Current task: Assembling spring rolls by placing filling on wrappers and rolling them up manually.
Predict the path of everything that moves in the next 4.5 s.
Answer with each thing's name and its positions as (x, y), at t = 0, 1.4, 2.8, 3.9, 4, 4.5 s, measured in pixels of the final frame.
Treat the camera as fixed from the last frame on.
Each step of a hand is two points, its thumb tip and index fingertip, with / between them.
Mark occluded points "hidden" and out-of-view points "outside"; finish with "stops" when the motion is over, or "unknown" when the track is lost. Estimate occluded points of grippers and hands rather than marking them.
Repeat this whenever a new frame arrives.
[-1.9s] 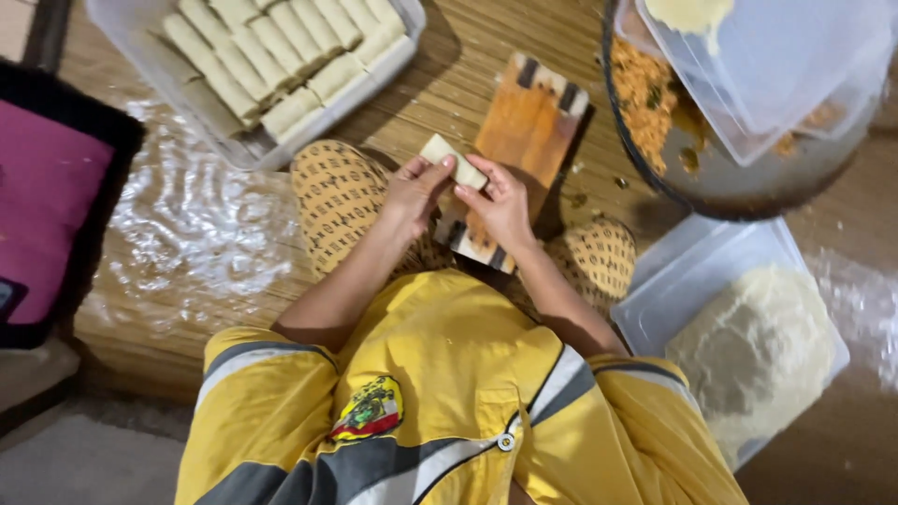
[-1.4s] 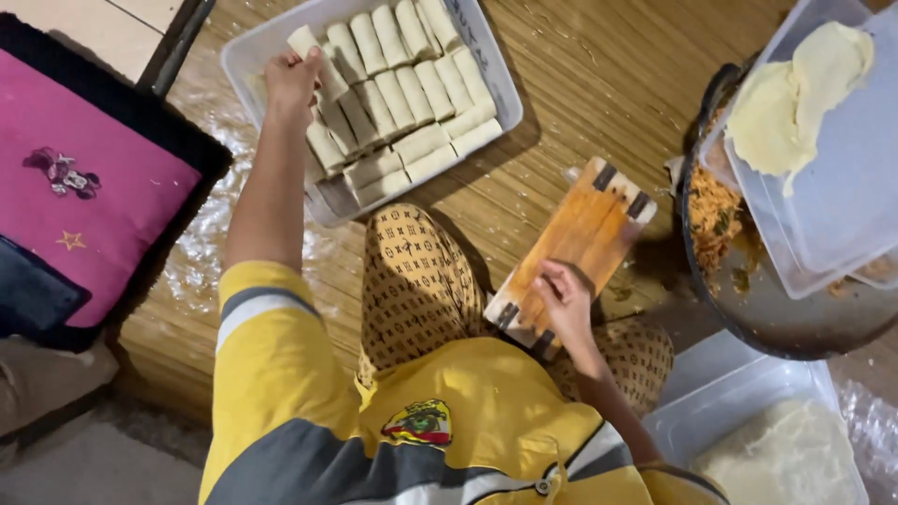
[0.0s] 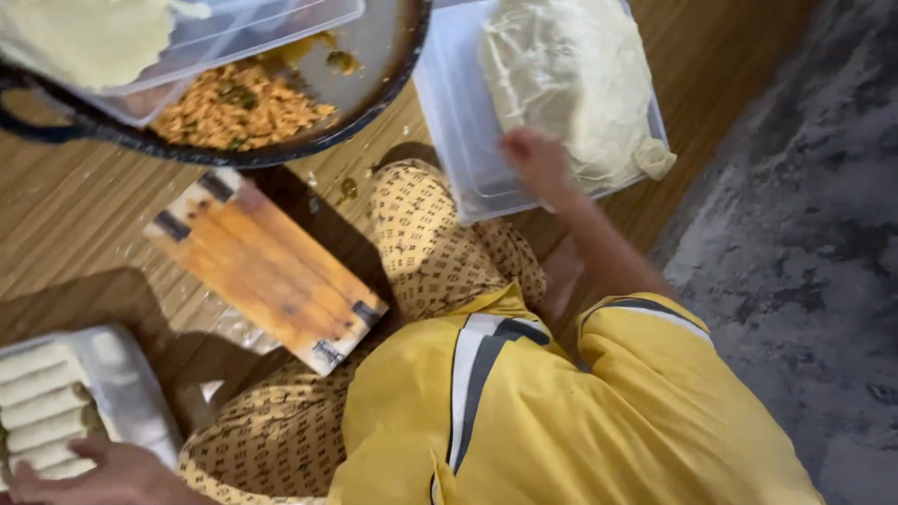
thin spring roll wrapper: hidden (574, 116) (771, 56) (181, 320) (126, 349) (213, 338)
hinged wooden folding board: (267, 269) (267, 269) (267, 269) (266, 227) (264, 237) (264, 237)
left hand: (85, 409)/(45, 428) (200, 347)/(166, 340) (187, 321)/(153, 310) (118, 313)/(113, 307) (113, 327)/(105, 322) (171, 345)/(160, 317)
right hand: (508, 148)/(503, 143) (615, 111)/(618, 109) outside (286, 322)/(254, 335) (269, 304)/(232, 317) (192, 280)/(205, 282)

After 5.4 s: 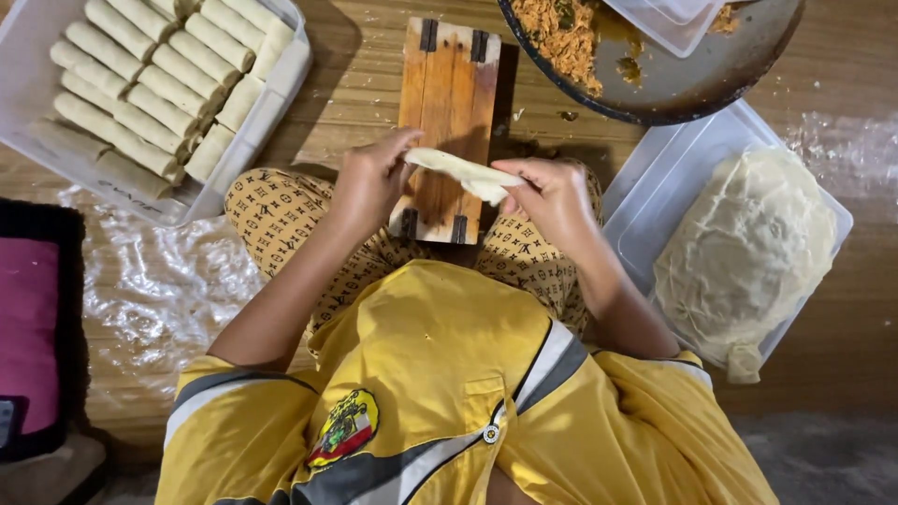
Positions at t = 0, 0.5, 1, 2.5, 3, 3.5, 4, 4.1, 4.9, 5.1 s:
thin spring roll wrapper: (463, 173) (463, 53) (447, 129) (442, 142) stops
portion of orange shredded filling: hidden hidden hidden hidden hidden hidden (593, 80) (594, 82) (426, 175) (430, 176)
left hand: (417, 159)/(424, 141) (411, 68)/(432, 59) (408, 163)/(420, 149) (400, 183)/(414, 164) (426, 218)/(414, 171) (427, 220)/(411, 173) (425, 221)/(410, 175) (425, 220)/(409, 174) (414, 205)/(401, 173) (419, 193)/(411, 190)
right hand: (512, 182)/(498, 164) (504, 96)/(497, 83) (487, 178)/(474, 162) (479, 192)/(468, 176) (479, 209)/(478, 175) (572, 78)/(592, 73) (594, 92)/(591, 88) (599, 87)/(594, 89) (441, 183)/(425, 173) (444, 179)/(439, 171)

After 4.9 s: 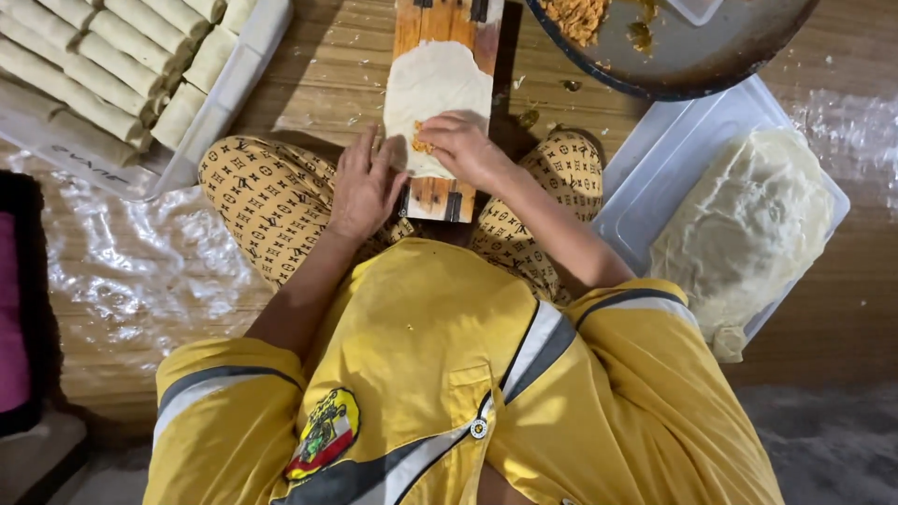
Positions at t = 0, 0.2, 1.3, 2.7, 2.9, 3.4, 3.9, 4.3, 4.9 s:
portion of orange shredded filling: (420, 139) (424, 140) (440, 146) (450, 146) (440, 148) stops
left hand: (406, 172)/(392, 135) (411, 158)/(402, 154) (412, 151)/(416, 129) (430, 148)/(429, 146) (432, 151)/(432, 147) (421, 141)/(436, 125) (414, 159)/(431, 131) (420, 162)/(429, 125) (433, 154)/(443, 118)
right hand: (436, 149)/(418, 137) (438, 144)/(433, 135) (599, 23)/(611, 11) (463, 143)/(460, 136) (447, 151)/(443, 147) (619, 52)/(603, 65) (450, 152)/(448, 141) stops

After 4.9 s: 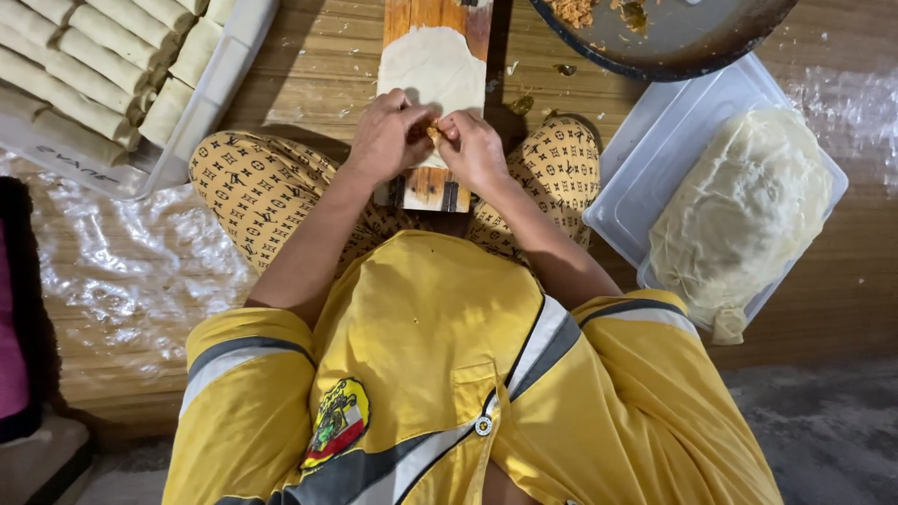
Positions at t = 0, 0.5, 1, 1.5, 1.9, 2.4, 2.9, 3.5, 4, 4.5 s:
left hand: (427, 145)/(436, 107) (425, 147)/(433, 102) (408, 161)/(411, 162) (418, 162)/(414, 158) (403, 142)/(404, 137) (410, 122)/(409, 121) (432, 158)/(437, 115) (450, 172)/(456, 139) (435, 170)/(444, 125) (424, 168)/(438, 118)
right hand: (450, 141)/(446, 130) (434, 148)/(440, 116) (438, 132)/(435, 127) (434, 170)/(441, 156) (444, 152)/(445, 148) (448, 132)/(449, 127) (449, 129)/(455, 112) (464, 169)/(485, 140) (440, 191)/(470, 163) (437, 192)/(471, 156)

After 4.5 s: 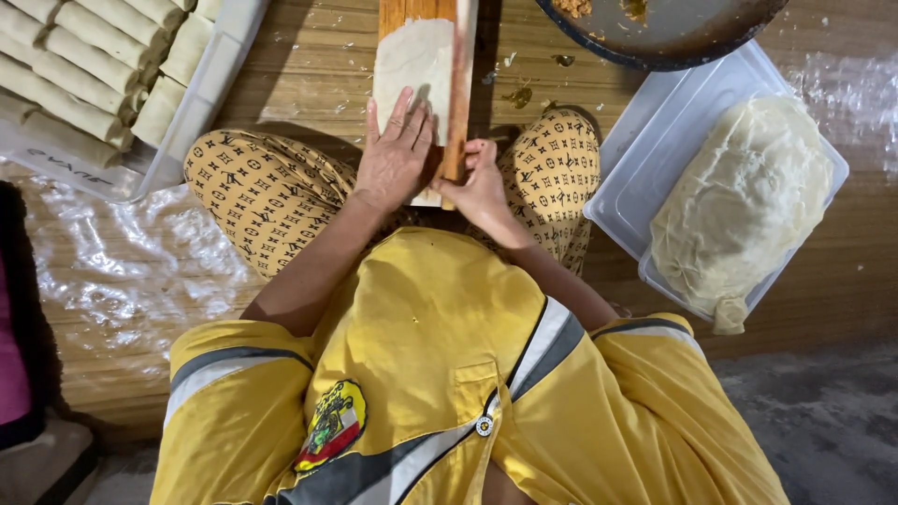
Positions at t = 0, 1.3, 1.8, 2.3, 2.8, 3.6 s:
thin spring roll wrapper: (415, 79) (428, 80) (427, 80) (426, 82) (431, 76) (434, 70)
left hand: (421, 161)/(434, 110) (413, 126)/(410, 128) (432, 135)/(415, 99) (440, 140)/(421, 106) (425, 141)/(417, 115) (425, 97)/(430, 95)
right hand: (434, 185)/(468, 148) (413, 71)/(425, 41) (417, 64)/(421, 60) (415, 41)/(418, 45) (433, 147)/(440, 125) (454, 91)/(449, 93)

